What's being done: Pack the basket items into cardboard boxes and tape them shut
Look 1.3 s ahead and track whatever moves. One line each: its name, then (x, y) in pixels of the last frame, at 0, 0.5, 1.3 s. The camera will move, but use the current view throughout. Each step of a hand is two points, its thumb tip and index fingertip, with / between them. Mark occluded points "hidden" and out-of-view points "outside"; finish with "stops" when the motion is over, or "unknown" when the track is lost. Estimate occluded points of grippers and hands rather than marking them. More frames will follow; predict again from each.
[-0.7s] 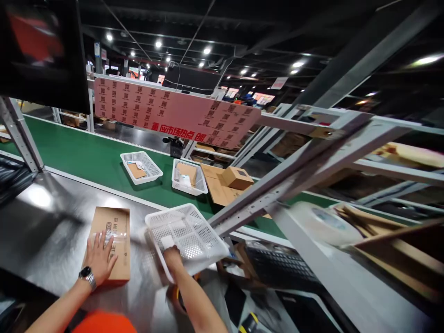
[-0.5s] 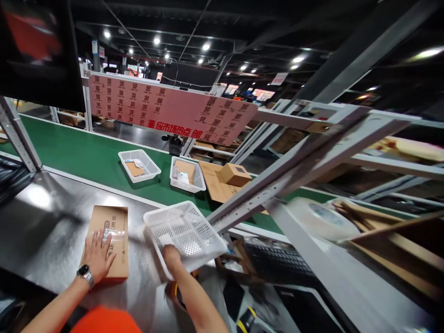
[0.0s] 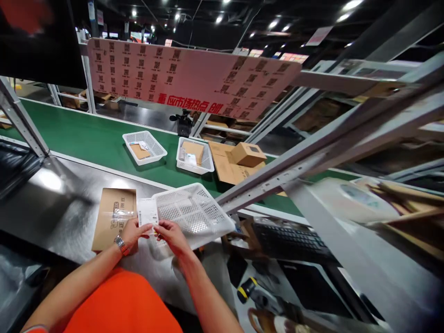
white shipping label: (147, 213) (136, 215) (133, 221)
left hand: (155, 226)/(151, 224) (142, 222)/(140, 222) (135, 231)/(137, 229)
right hand: (154, 224)/(154, 226) (145, 233)/(144, 234) (134, 230)/(136, 233)

